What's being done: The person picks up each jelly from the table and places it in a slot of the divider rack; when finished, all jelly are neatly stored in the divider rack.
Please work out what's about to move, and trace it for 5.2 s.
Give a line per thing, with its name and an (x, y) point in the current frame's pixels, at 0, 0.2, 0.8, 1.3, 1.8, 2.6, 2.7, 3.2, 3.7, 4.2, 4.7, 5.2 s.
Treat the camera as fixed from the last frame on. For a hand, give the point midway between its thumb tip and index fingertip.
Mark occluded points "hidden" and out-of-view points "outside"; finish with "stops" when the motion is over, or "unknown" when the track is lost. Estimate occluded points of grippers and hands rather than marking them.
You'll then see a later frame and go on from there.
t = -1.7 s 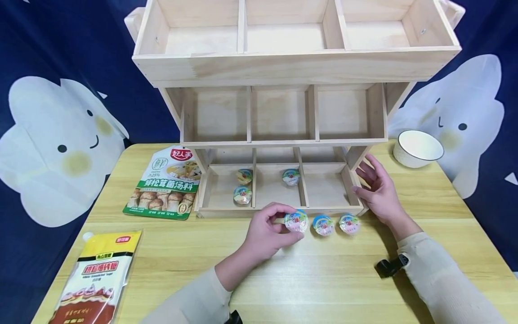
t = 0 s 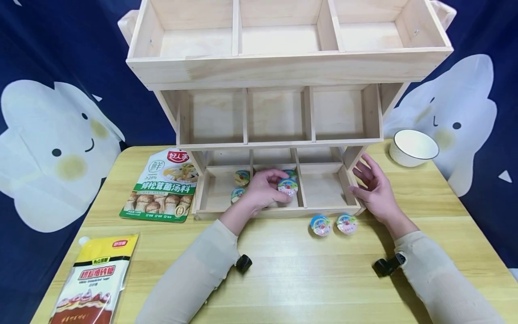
left hand: (289, 191) (290, 192) (291, 196) (290, 198) (289, 193) (290, 196) (290, 195) (287, 187) (301, 209) (313, 227) (322, 230) (325, 231)

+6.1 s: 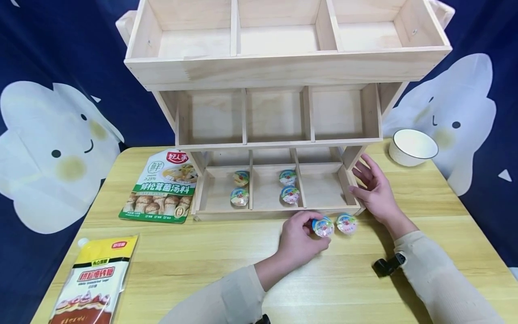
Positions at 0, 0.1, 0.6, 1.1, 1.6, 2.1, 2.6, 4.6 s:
small jelly cup: (323, 226) (322, 225) (323, 217) (322, 196) (331, 183) (331, 174) stops
left hand: (327, 231) (326, 230) (327, 222) (326, 201) (335, 185) (337, 174) (337, 171) (335, 177)

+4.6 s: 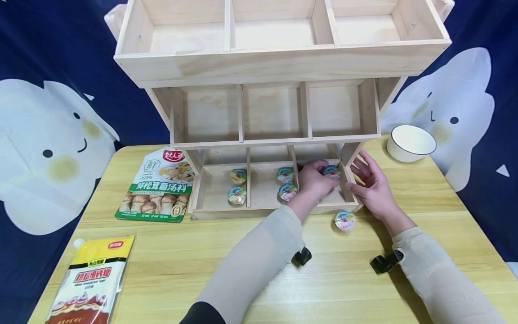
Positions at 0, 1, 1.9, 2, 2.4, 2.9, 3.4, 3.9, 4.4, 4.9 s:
left hand: (334, 174) (334, 178) (341, 220) (341, 223) (343, 226) (347, 225) (348, 226) (352, 226) (350, 227) (347, 223)

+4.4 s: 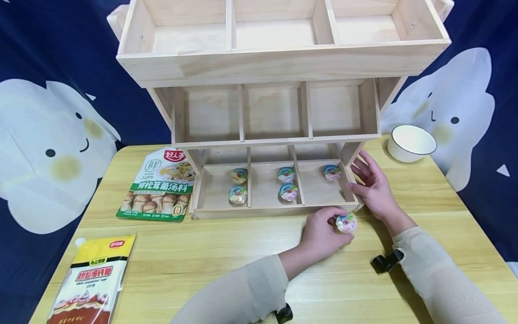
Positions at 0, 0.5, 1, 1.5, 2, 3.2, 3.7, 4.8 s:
small jelly cup: (346, 222) (343, 219) (334, 195) (336, 185) (333, 184) (338, 191) stops
left hand: (350, 227) (348, 222) (338, 198) (339, 188) (336, 184) (341, 190) (341, 191) (336, 184)

